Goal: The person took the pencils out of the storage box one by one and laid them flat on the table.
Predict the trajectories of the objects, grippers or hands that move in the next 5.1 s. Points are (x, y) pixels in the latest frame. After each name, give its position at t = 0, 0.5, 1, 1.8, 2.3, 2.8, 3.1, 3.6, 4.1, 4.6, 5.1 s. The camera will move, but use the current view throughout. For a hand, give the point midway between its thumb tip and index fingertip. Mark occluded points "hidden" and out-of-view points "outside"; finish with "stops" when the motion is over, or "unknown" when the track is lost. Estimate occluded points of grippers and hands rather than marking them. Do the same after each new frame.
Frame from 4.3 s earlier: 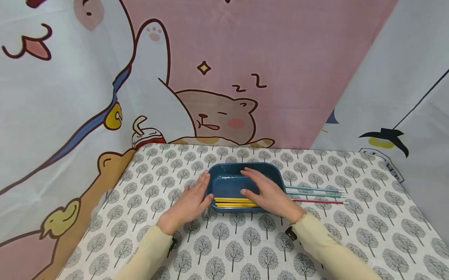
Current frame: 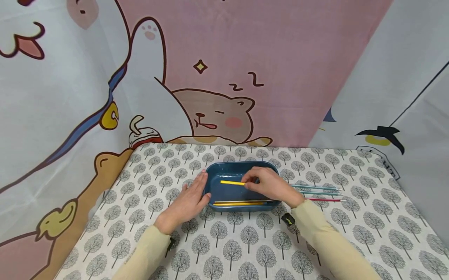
yellow pencil with blue cap: (248, 184) (256, 182) (269, 182) (292, 185) (305, 190) (313, 193) (318, 196) (321, 199) (319, 202) (317, 204) (316, 205)
right hand: (248, 186) (257, 183) (270, 183) (293, 187) (305, 191) (315, 195) (319, 197) (321, 200) (318, 202) (316, 205) (316, 206)

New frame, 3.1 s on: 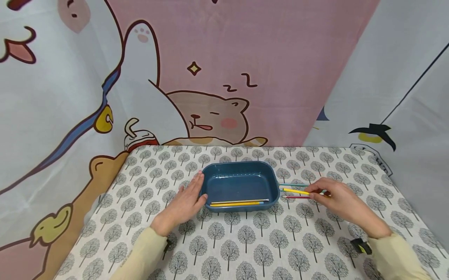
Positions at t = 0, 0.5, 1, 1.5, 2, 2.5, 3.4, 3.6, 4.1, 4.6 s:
yellow pencil with blue cap: (312, 194) (315, 196) (314, 200) (312, 202) stops
right hand: (314, 195) (316, 198) (313, 200) (312, 203) (311, 204) (311, 205) (311, 199) (307, 193) (277, 183) (249, 184)

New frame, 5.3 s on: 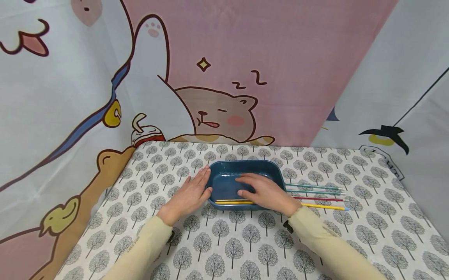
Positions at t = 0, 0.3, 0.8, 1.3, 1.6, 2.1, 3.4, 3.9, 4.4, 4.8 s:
yellow striped pencil: (244, 201) (244, 201) (244, 201) (244, 201) (243, 200) (243, 202) (249, 186) (252, 182) (259, 183) (270, 184)
right hand: (242, 187) (238, 190) (236, 195) (238, 200) (240, 202) (241, 204) (243, 188) (247, 183) (255, 183) (266, 184)

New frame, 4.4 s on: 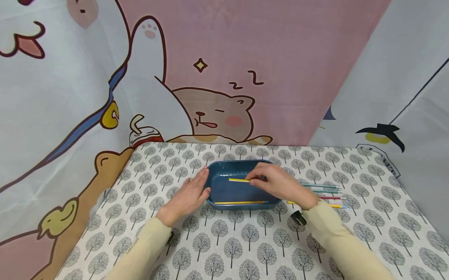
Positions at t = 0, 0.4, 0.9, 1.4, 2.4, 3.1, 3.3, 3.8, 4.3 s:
yellow striped pencil: (257, 182) (268, 183) (280, 185) (296, 191) (315, 202) (319, 206) (319, 207) (319, 209) (319, 211)
right hand: (253, 183) (264, 184) (276, 186) (291, 191) (311, 204) (316, 208) (315, 208) (313, 210) (312, 211)

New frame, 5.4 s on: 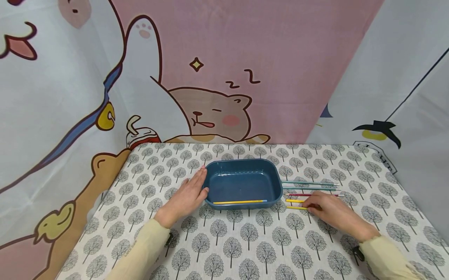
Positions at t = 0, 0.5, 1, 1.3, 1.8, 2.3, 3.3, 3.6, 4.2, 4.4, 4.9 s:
right hand: (310, 209) (311, 209) (315, 196) (313, 188) (291, 179) (261, 180) (232, 187) (230, 190) (230, 196) (232, 199) (237, 203)

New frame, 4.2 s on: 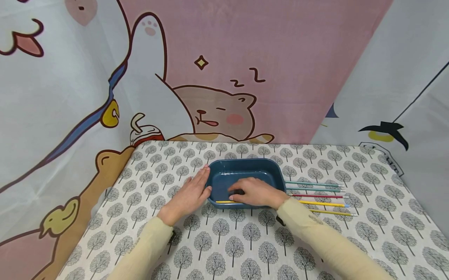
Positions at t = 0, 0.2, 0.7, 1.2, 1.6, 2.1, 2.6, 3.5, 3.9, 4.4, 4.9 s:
yellow pencil with blue cap: (243, 202) (243, 202) (242, 201) (244, 200) (246, 198) (247, 193) (250, 187) (263, 184) (274, 187) (289, 191) (300, 197)
right hand: (233, 196) (234, 199) (239, 202) (242, 202) (245, 200) (245, 196) (247, 189) (262, 186) (273, 189) (288, 194) (299, 200)

